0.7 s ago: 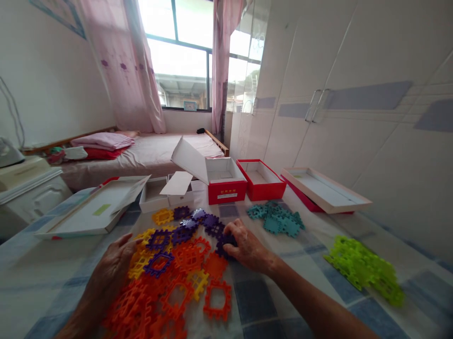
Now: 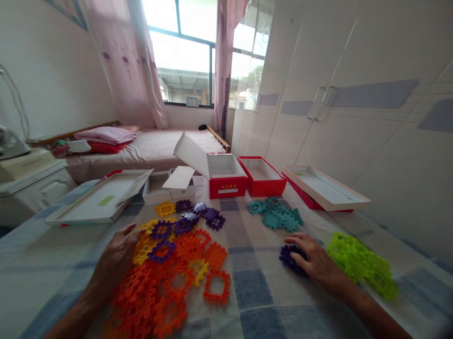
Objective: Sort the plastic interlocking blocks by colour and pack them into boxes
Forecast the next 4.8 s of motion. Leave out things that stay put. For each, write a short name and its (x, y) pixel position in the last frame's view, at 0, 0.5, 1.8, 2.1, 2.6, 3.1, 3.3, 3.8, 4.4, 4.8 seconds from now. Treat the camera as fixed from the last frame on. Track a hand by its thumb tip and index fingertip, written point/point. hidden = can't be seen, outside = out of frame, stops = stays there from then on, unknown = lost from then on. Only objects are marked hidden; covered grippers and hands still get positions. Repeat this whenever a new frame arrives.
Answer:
bunch of purple blocks: (202, 213) (208, 216) (195, 211) (197, 211) (201, 209) (180, 213) (179, 212) (176, 215) (277, 259) (260, 261)
right hand: (294, 252)/(285, 242) (213, 215)/(218, 214) (202, 205)/(205, 202) (201, 209)/(205, 200) (200, 207)/(202, 206) (185, 214)/(187, 211) (185, 214)/(187, 210) (186, 216)/(189, 211) (277, 254)/(269, 241) (223, 236)/(218, 225)

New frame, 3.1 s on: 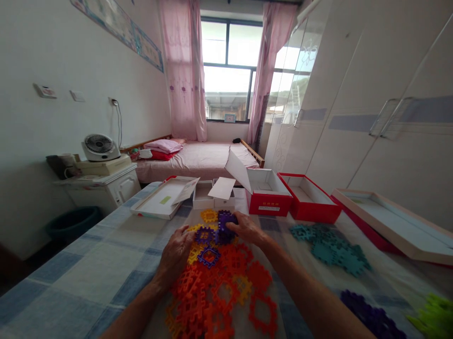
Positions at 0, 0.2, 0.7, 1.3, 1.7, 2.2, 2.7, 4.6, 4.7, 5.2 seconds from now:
bunch of purple blocks: (228, 223) (227, 222) (230, 225) (343, 305) (334, 300) (334, 300) (334, 300) hidden hidden hidden
bunch of purple blocks: hidden hidden hidden (215, 236) (215, 236) (223, 237) (224, 217) (331, 289) (328, 292) (316, 294)
left hand: (192, 233)/(196, 232) (191, 233)/(197, 233) (192, 234)/(196, 233) (191, 235)/(193, 233) (193, 234)/(197, 233) (194, 234)/(200, 235) (196, 236)/(200, 236) (197, 243)/(199, 237) (197, 243)/(199, 236) (193, 241)/(198, 234)
right hand: (228, 225)/(229, 222) (228, 225)/(229, 221) (232, 227)/(233, 222) (336, 298)/(323, 278) (272, 257)/(264, 244) (226, 241)/(229, 234) (225, 214)/(225, 216) (332, 282)/(318, 264) (330, 281)/(318, 267) (302, 273)/(295, 260)

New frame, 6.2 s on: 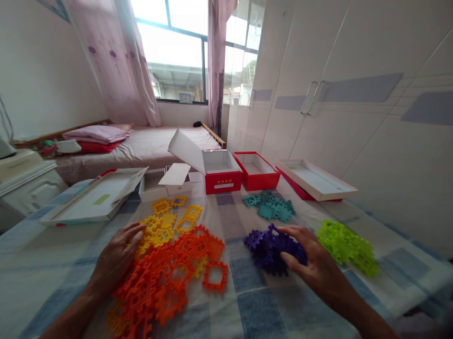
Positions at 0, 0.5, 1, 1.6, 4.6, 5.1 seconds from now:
bunch of yellow blocks: (163, 218) (163, 218) (163, 218) (163, 216) (276, 186) (390, 241)
right hand: (286, 251)/(279, 232) (288, 251)/(283, 231) (194, 220)/(189, 211) (177, 208)/(179, 209) (264, 191)/(264, 179) (373, 225)/(378, 232)

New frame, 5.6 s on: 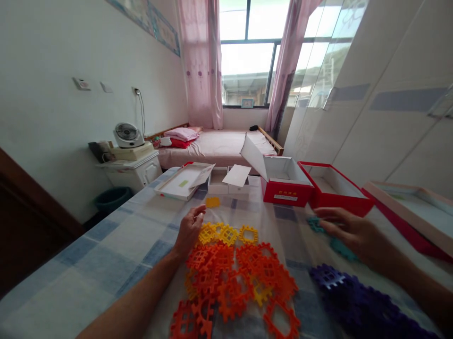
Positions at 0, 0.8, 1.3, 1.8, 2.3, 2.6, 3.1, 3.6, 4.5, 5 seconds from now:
bunch of yellow blocks: (223, 234) (223, 234) (214, 235) (228, 238) (225, 237) (227, 236) (232, 231) (246, 234) (369, 232) hidden
left hand: (204, 214)/(207, 208) (197, 205)/(205, 205) (198, 205)/(209, 203) (215, 225)/(215, 216) (218, 230)/(216, 220) (220, 233)/(219, 221) (220, 240)/(219, 226) (217, 230)/(218, 220) unknown

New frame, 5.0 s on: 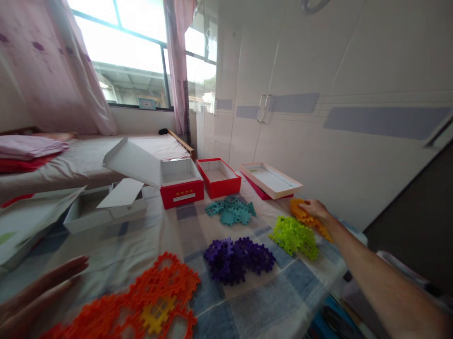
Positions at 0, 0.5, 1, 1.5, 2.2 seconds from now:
yellow square frame block: outside outside outside outside (154, 323)
yellow window block: (158, 314) (158, 314) (158, 314) (158, 314) (166, 331)
bunch of orange blocks: (103, 318) (103, 318) (112, 285) (107, 280) (106, 288)

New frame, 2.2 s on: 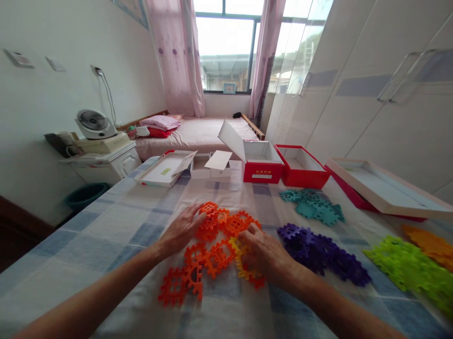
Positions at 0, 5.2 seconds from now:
bunch of orange blocks: (211, 218) (229, 195)
red box lid: (356, 196) (382, 185)
right hand: (247, 255)/(242, 245) (356, 202)/(361, 202)

